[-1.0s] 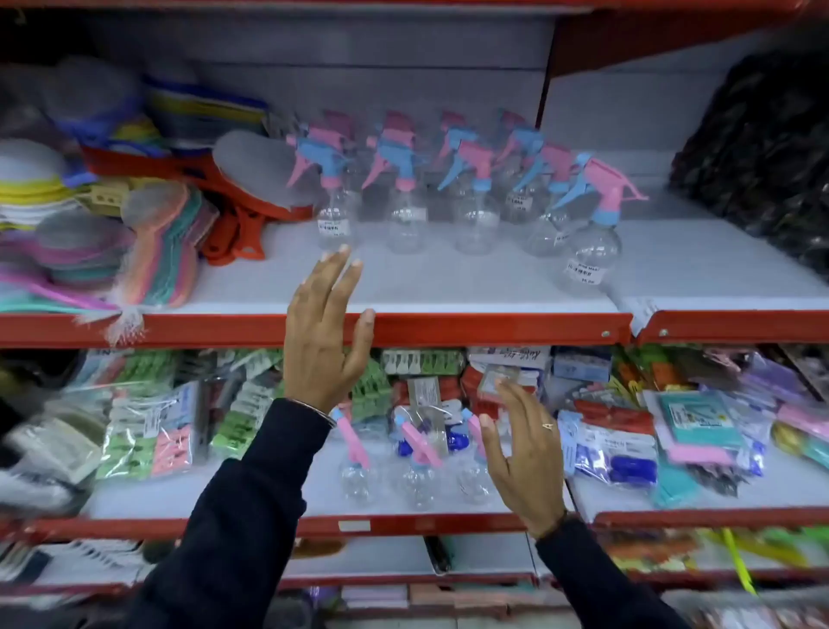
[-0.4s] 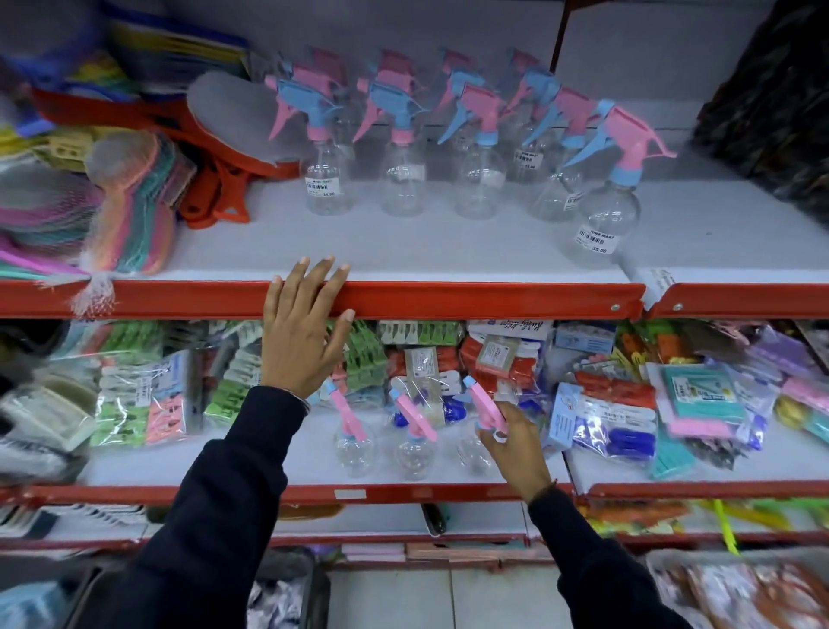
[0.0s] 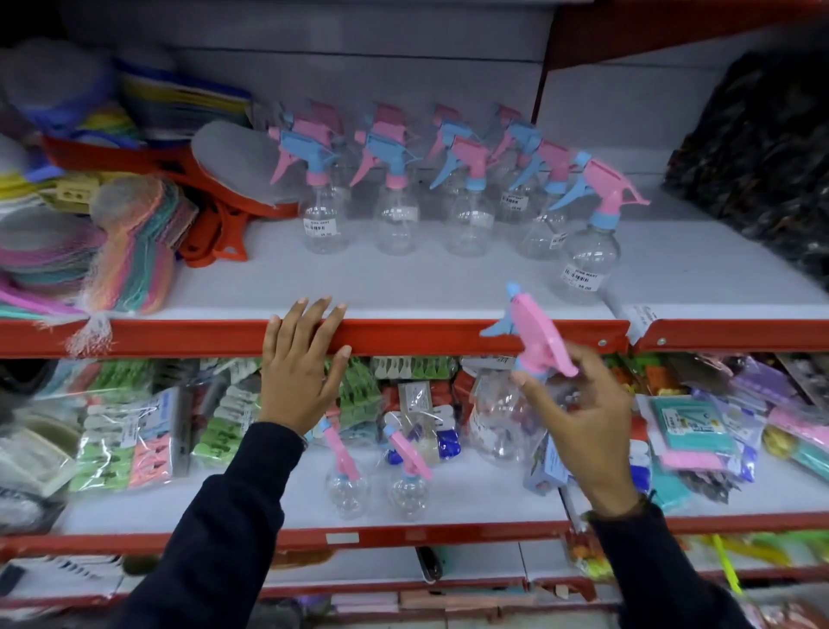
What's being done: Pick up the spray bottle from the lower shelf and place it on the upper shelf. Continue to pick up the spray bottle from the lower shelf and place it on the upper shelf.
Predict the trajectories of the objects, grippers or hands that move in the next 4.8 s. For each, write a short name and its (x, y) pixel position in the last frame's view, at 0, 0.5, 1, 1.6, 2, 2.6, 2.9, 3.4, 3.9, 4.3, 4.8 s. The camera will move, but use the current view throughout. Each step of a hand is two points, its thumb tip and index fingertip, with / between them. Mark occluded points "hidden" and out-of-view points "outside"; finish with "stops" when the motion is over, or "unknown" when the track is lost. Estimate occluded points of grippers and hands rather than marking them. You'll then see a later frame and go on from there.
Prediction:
clear spray bottle with pink head: (514, 386) (488, 235) (477, 241) stops
clear spray bottle with pink head: (408, 479) (408, 479) (408, 479) (408, 479) (405, 481) (405, 390) (395, 233) (384, 235) stops
left hand: (343, 343)/(337, 304) (342, 342)/(337, 307) (343, 340)/(339, 308) (297, 339)/(287, 301) (293, 340)/(285, 301) (294, 339)/(286, 300) (293, 338)/(288, 302) (291, 336)/(289, 302) (289, 344)/(287, 305) (232, 341)/(225, 301) (232, 342)/(223, 301)
right hand: (518, 378)/(538, 345) (482, 209)/(507, 195) (481, 221)/(495, 213) (457, 371)/(457, 356) (395, 487)/(412, 462) (408, 382)/(427, 360) (394, 219)/(416, 206) (377, 220)/(399, 212) (383, 246)/(404, 225) (333, 461)/(358, 430) (333, 469)/(339, 449)

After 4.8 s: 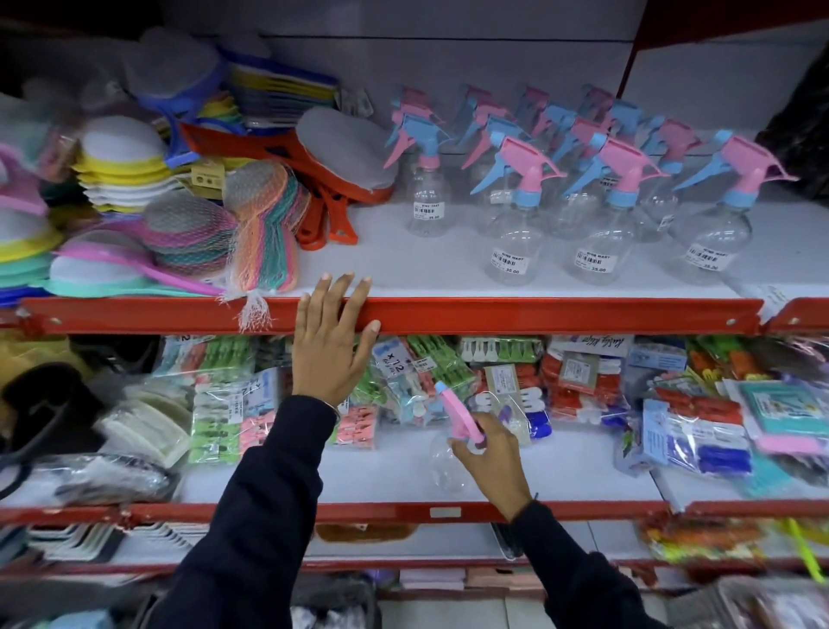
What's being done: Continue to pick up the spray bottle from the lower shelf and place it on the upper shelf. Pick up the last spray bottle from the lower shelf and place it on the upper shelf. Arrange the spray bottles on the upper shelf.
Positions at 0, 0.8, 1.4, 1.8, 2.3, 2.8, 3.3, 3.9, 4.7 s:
clear spray bottle with pink head: (456, 445) (432, 209) (428, 218) stops
clear spray bottle with pink head: (724, 215) (724, 215) (724, 215) (724, 215) (724, 215) (724, 215) (724, 215) (724, 215) (706, 225)
left hand: (372, 318)/(361, 279) (373, 317)/(364, 280) (377, 312)/(364, 272) (394, 258)/(392, 222) (405, 241)/(395, 212) (504, 252)/(495, 216) (598, 232)/(588, 207) (632, 244)/(609, 207) (697, 265)/(672, 229)
right hand: (452, 443)/(456, 425) (423, 187)/(441, 173) (436, 201)/(446, 184) (467, 218)/(451, 241) (515, 212)/(494, 215) (581, 199)/(533, 245) (694, 216)/(674, 200) (751, 209)/(684, 216) (812, 212)/(758, 227)

